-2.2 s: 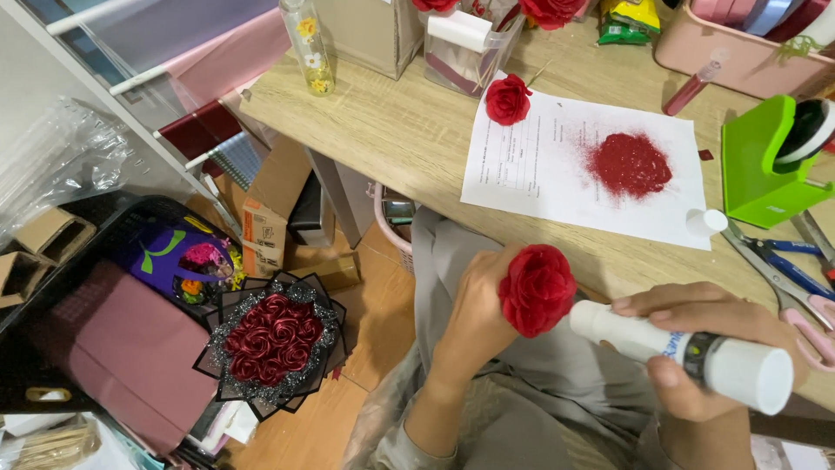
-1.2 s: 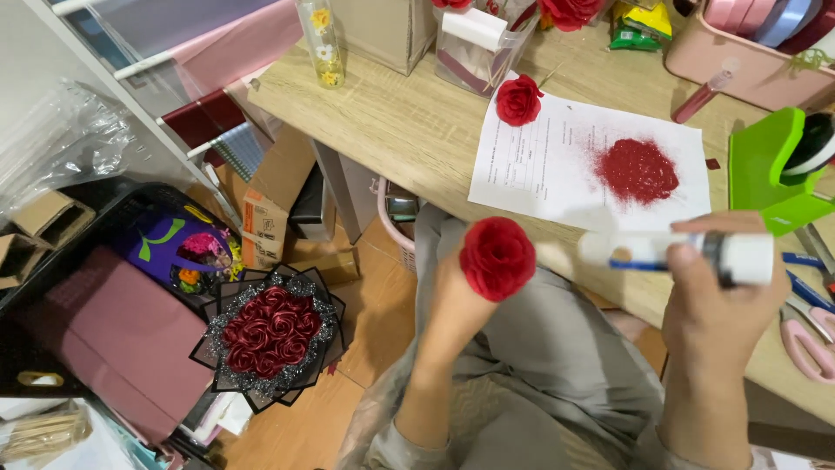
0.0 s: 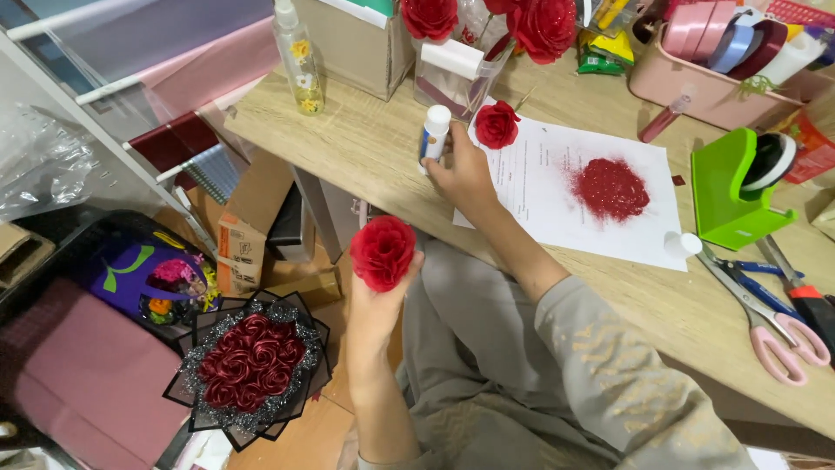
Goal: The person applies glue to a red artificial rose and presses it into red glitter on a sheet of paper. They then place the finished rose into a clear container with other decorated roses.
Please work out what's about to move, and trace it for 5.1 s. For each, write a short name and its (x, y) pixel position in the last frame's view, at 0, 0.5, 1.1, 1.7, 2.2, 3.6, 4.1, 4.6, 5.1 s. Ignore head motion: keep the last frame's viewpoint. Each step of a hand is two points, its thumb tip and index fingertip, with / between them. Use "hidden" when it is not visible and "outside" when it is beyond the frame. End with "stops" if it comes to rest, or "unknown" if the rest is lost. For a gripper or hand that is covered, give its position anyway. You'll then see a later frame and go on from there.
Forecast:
red artificial rose on a wooden stick: (382, 252) (379, 255) (497, 253) (629, 177) (617, 183) (659, 151) (655, 160) (636, 146) (624, 147)
left hand: (422, 263)/(388, 232) (395, 244)/(414, 237) (457, 285)/(485, 227) (420, 264)/(440, 230) (434, 260)/(448, 239) (565, 208)/(566, 189) (556, 180)/(554, 149) (560, 155)/(562, 125) (558, 160)/(566, 133)
right hand: (423, 163)/(439, 128) (509, 248)/(506, 212) (601, 265)/(582, 252) (711, 126)/(693, 143) (665, 129)/(653, 143) (675, 153)/(669, 157) (688, 158)/(674, 161) (660, 122)/(653, 139) (646, 116)/(648, 134)

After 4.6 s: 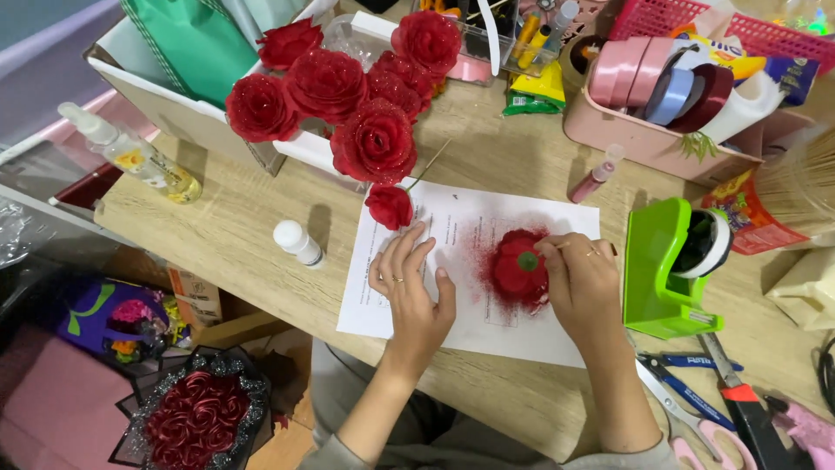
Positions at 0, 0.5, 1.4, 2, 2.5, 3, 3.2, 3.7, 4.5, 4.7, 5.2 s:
red artificial rose on a wooden stick: (521, 265) (521, 249) (542, 272) (539, 248) (518, 242) (505, 264) (512, 268) (515, 265) (530, 256) (533, 261) (519, 267)
right hand: (545, 241)/(542, 253) (542, 216)/(550, 232) (582, 254)/(574, 272) (577, 218)/(569, 230) (539, 216)/(539, 225) (523, 254)/(527, 266) (539, 270)/(534, 276) (529, 297)/(525, 298) (574, 292)/(560, 282) (580, 286)/(565, 278) (567, 262)/(557, 264)

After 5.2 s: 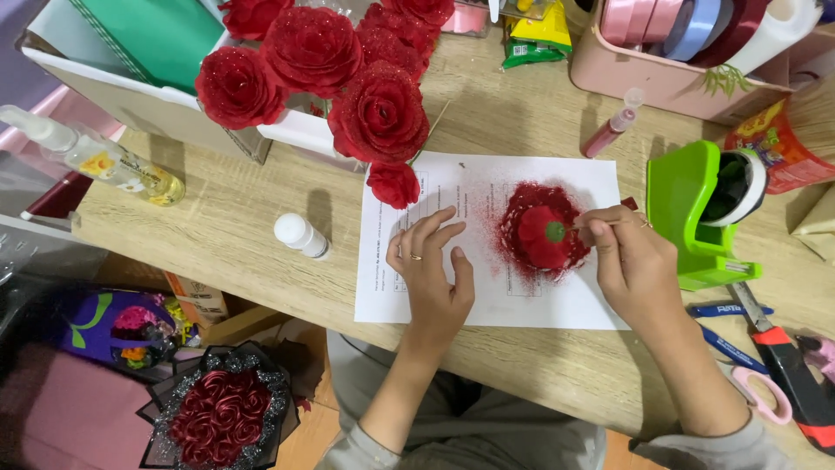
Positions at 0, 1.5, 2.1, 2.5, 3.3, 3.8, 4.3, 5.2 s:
red artificial rose on a wooden stick: (544, 235) (551, 220) (525, 224) (545, 224) (554, 215) (529, 221) (539, 243) (524, 241)
right hand: (598, 225)/(585, 227) (601, 241)/(583, 236) (573, 245)/(557, 242) (591, 249)/(577, 242) (600, 182)/(590, 199) (559, 199)/(556, 212) (581, 201)/(570, 218) (611, 217)/(597, 212)

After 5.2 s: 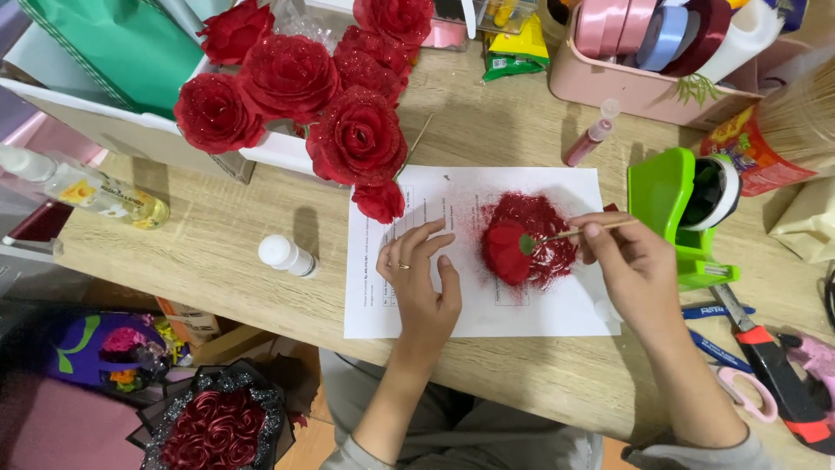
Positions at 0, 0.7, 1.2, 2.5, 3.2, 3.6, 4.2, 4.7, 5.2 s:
red artificial rose on a wooden stick: (509, 251) (499, 256) (499, 256) (499, 256) (510, 235) (512, 230) (494, 226) (519, 236) (524, 237)
right hand: (590, 226)/(577, 221) (577, 295)/(579, 263) (762, 361)/(756, 350) (763, 308)/(754, 302) (548, 236)/(540, 231) (575, 244)/(562, 239) (561, 252)/(547, 246) (584, 336)/(572, 301) (551, 326)/(562, 313)

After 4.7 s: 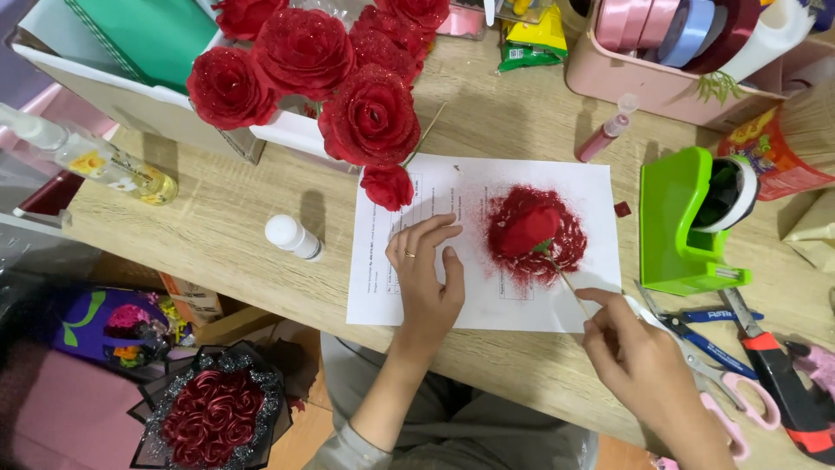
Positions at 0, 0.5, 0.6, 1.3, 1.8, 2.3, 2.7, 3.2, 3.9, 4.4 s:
red artificial rose on a wooden stick: (530, 231) (535, 233) (535, 233) (585, 251) (604, 319) (610, 297) (591, 243) (577, 266) (570, 290) (566, 293)
left hand: (448, 250)/(460, 231) (446, 252)/(458, 232) (446, 253)/(458, 231) (446, 254)/(458, 233) (444, 251)/(460, 234) (484, 269)/(486, 241) (547, 305)/(539, 277) (578, 317)/(552, 283) (581, 327)/(569, 301) (579, 314)/(570, 300)
right hand: (592, 334)/(582, 298) (559, 323)/(571, 311) (558, 319)/(570, 316) (555, 320)/(563, 315) (555, 322)/(553, 319) (546, 330)/(545, 326) (545, 345)/(552, 344) (524, 358)/(525, 367) (516, 371)/(516, 376) (511, 376)/(509, 377)

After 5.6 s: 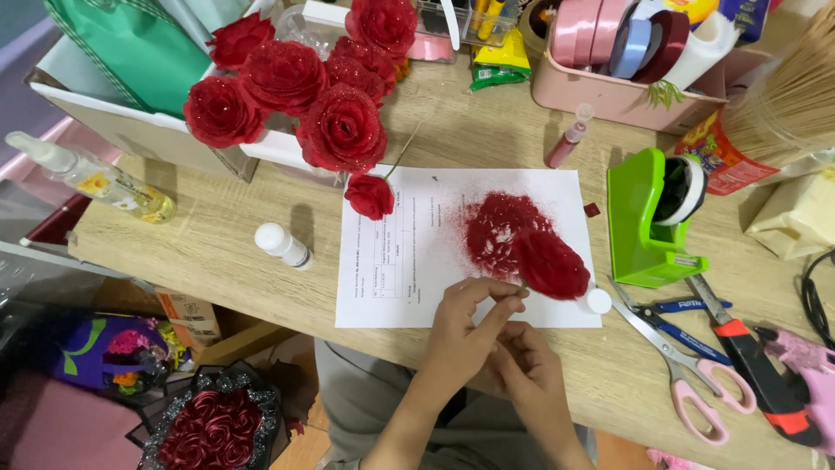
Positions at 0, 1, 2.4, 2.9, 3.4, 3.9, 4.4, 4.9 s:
red artificial rose on a wooden stick: (551, 266) (507, 252) (503, 252) (478, 238) (493, 227) (480, 224) (496, 231) (506, 238)
left hand: (517, 297)/(525, 298) (471, 280)/(479, 277) (475, 286)/(480, 289) (479, 277)/(480, 288) (397, 290)/(389, 272) (399, 291)/(399, 275) (401, 291)/(403, 274) (402, 291)/(406, 276)
right hand: (492, 343)/(485, 336) (506, 361)/(498, 353) (496, 331)/(490, 282) (477, 334)/(469, 319) (548, 205)/(542, 215) (501, 190)/(498, 200) (526, 211)/(517, 214) (553, 229)/(545, 226)

